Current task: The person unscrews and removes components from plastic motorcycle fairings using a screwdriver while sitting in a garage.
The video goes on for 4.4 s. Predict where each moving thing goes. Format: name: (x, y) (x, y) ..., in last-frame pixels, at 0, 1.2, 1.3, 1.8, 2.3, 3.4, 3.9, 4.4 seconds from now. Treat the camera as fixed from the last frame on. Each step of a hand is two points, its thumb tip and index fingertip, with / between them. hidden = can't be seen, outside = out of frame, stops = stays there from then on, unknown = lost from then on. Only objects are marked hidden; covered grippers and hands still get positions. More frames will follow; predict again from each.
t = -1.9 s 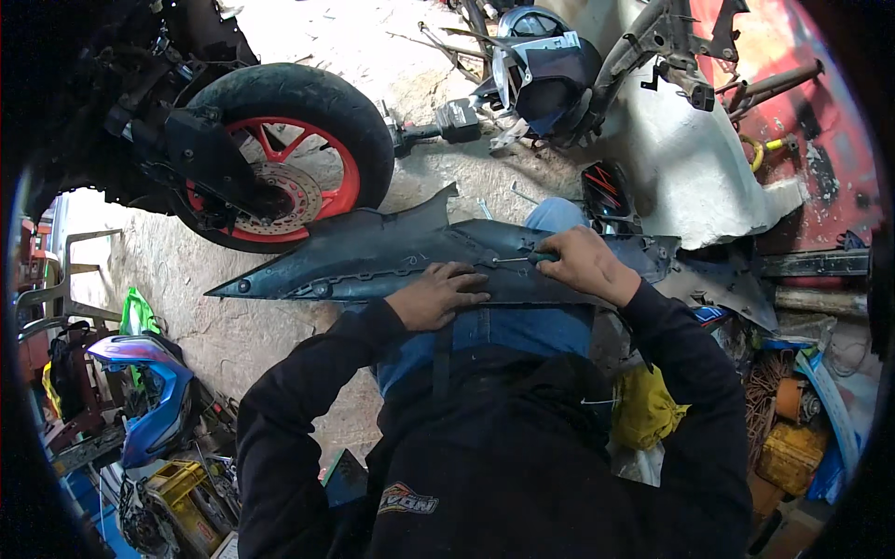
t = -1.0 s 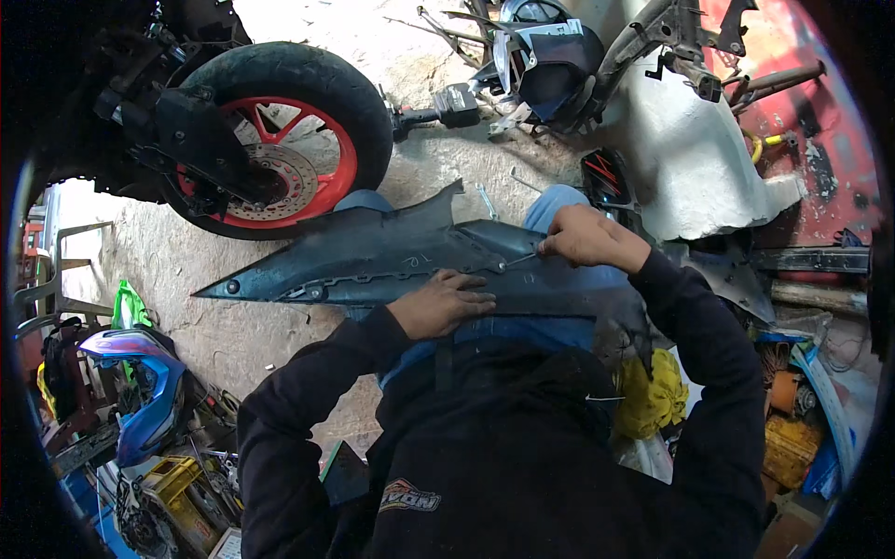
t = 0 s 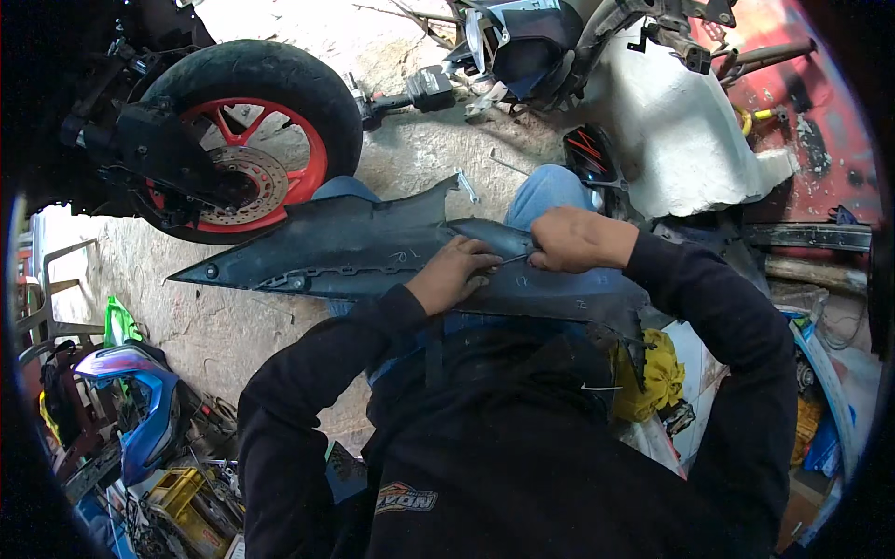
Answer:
green-handled screwdriver: (529, 257) (517, 249) (524, 240) (529, 231) (542, 241) (296, 262) (282, 266) (278, 268)
pointed dark fairing panel with white marking and edge tabs: (355, 243) (352, 241) (353, 239) (354, 239) (351, 238) (298, 238) (290, 242) (289, 239)
long forked black fairing panel: (538, 289) (540, 289) (543, 291) (539, 290) (539, 287) (468, 290) stops
left hand: (485, 282)/(497, 261) (505, 263)/(505, 248) (507, 262)/(507, 247) (505, 266)/(504, 246) (499, 272)/(503, 258) (306, 296)/(302, 267) (312, 290)/(310, 263) (315, 289)/(314, 259)
right hand: (536, 256)/(549, 246) (533, 261)/(523, 242) (536, 257)/(521, 240) (543, 247)/(534, 238) (574, 242)/(570, 239) (314, 255)/(299, 246) (298, 260)/(280, 255) (294, 259)/(276, 252)

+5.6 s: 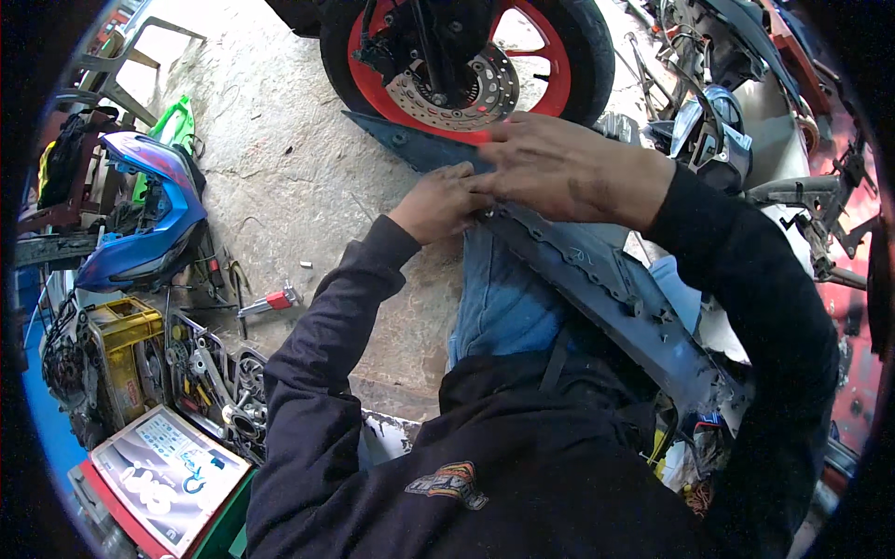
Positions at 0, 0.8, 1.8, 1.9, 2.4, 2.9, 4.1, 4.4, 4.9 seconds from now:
green-handled screwdriver: hidden hidden hidden hidden (684, 304) (697, 334) (653, 312) (652, 309) (649, 303)
pointed dark fairing panel with white marking and edge tabs: (538, 224) (555, 236) (550, 229) (549, 222) (552, 207) (548, 204) (501, 232) (525, 228) (525, 229)
long forked black fairing panel: (629, 321) (645, 326) (637, 326) (642, 328) (660, 347) (642, 345) (632, 336) (636, 335) (635, 329)
left hand: (472, 220)/(493, 200) (493, 211)/(490, 183) (491, 208)/(490, 185) (495, 209)/(487, 191) (636, 322)/(637, 304) (618, 280)/(627, 268) (605, 287)/(604, 276) (615, 283)/(615, 272) (573, 295)/(586, 275)
right hand: (494, 204)/(489, 186) (492, 207)/(485, 182) (516, 183)/(508, 171) (554, 182)/(545, 171) (695, 302)/(692, 302) (711, 341)/(710, 334) (662, 340)/(666, 335) (660, 334)/(662, 330) (659, 330)/(663, 325)

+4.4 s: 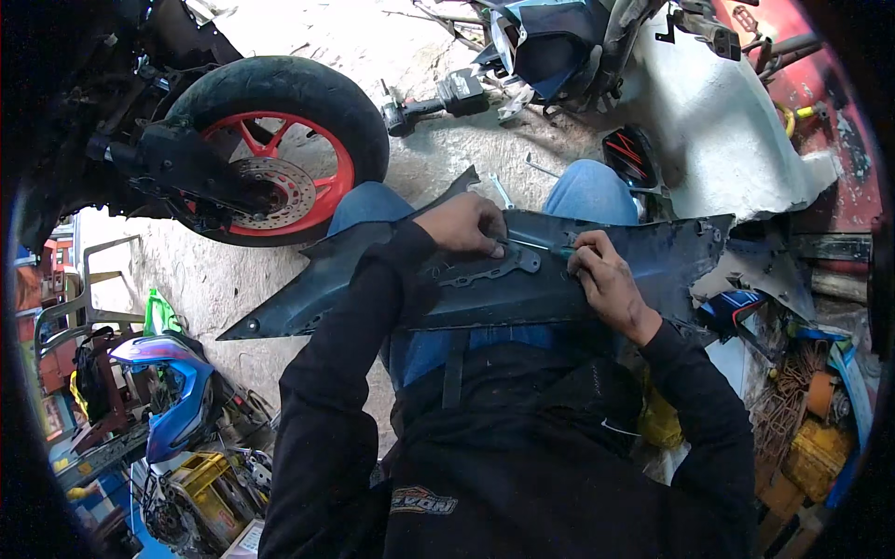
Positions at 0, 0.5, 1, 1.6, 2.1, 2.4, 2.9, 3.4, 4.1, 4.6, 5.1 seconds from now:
green-handled screwdriver: (552, 250) (546, 246) (547, 240) (546, 240) (549, 233) (551, 236) (559, 240) (561, 240) (568, 241) (567, 253) (566, 251)
pointed dark fairing panel with white marking and edge tabs: (371, 266) (363, 269) (367, 271) (365, 258) (349, 249) (357, 250) (374, 243) (360, 252) (368, 248) (332, 227) (331, 229)
long forked black fairing panel: (552, 288) (542, 284) (547, 282) (541, 284) (538, 274) (536, 277) (550, 277) (547, 278) (547, 279) (540, 286) (541, 287)
left hand: (497, 251)/(496, 237) (452, 292)/(455, 266) (459, 294)/(462, 280) (416, 297)/(419, 281) (421, 285)/(427, 258) (339, 298)/(304, 227) (314, 305)/(302, 232) (312, 310)/(322, 266) (310, 318)/(326, 270) (295, 305)/(302, 264) (280, 291)/(276, 285)
right hand: (582, 270)/(579, 265) (579, 266)/(576, 259) (584, 259)/(578, 253) (582, 257)/(578, 252) (584, 252)/(580, 246) (586, 255)/(582, 249) (587, 264)/(580, 256) (590, 265)/(583, 257) (597, 272)/(585, 262) (592, 276)/(584, 264) (590, 273)/(583, 266)

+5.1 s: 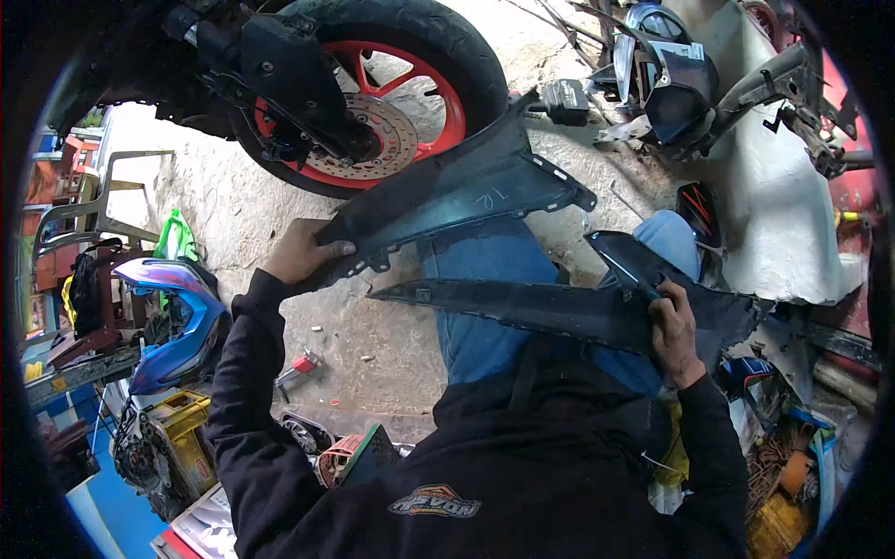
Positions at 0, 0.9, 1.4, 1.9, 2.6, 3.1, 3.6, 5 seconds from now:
green-handled screwdriver: (646, 286) (654, 284) (667, 280) (676, 280) (675, 286) (668, 290) (674, 300) (659, 286)
pointed dark fairing panel with white marking and edge tabs: (436, 200) (539, 187) (558, 190) stops
long forked black fairing panel: (615, 313) (626, 321) (632, 320) (639, 314) (648, 311) (643, 315) (649, 318) (636, 322)
left hand: (352, 250)/(344, 240) (503, 180)/(509, 166) (572, 228)/(591, 223) (570, 236)/(582, 234) (594, 229)/(603, 223) (616, 255)/(617, 252) (619, 260)/(618, 254) (616, 297)/(628, 282)
right hand: (660, 312)/(659, 305) (668, 313)/(671, 307) (679, 309)/(681, 305) (688, 309)/(691, 305) (686, 314)/(690, 310) (684, 323)/(688, 315) (689, 332)/(693, 324) (664, 282)/(668, 268)

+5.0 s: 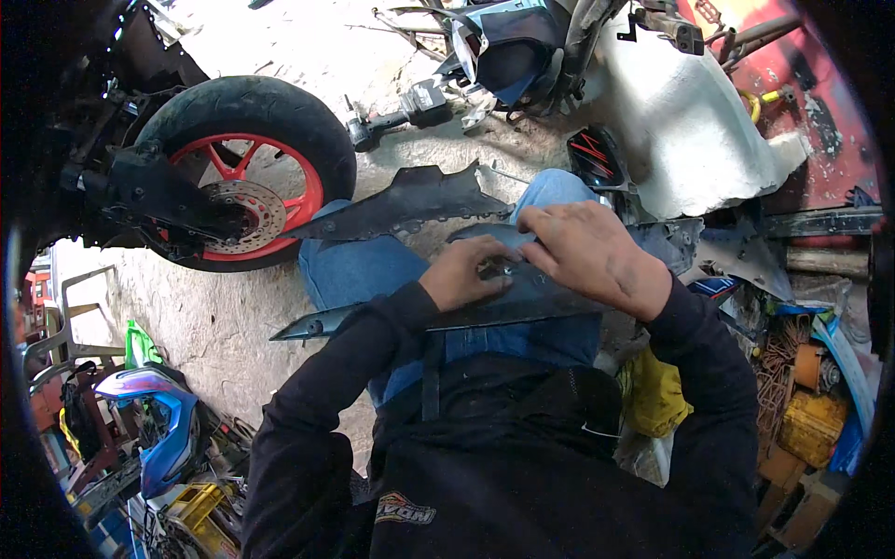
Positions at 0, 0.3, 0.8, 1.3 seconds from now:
right hand: (530, 249)/(533, 231) (524, 261)/(530, 236) (536, 258)/(537, 230) (553, 260)/(545, 241)

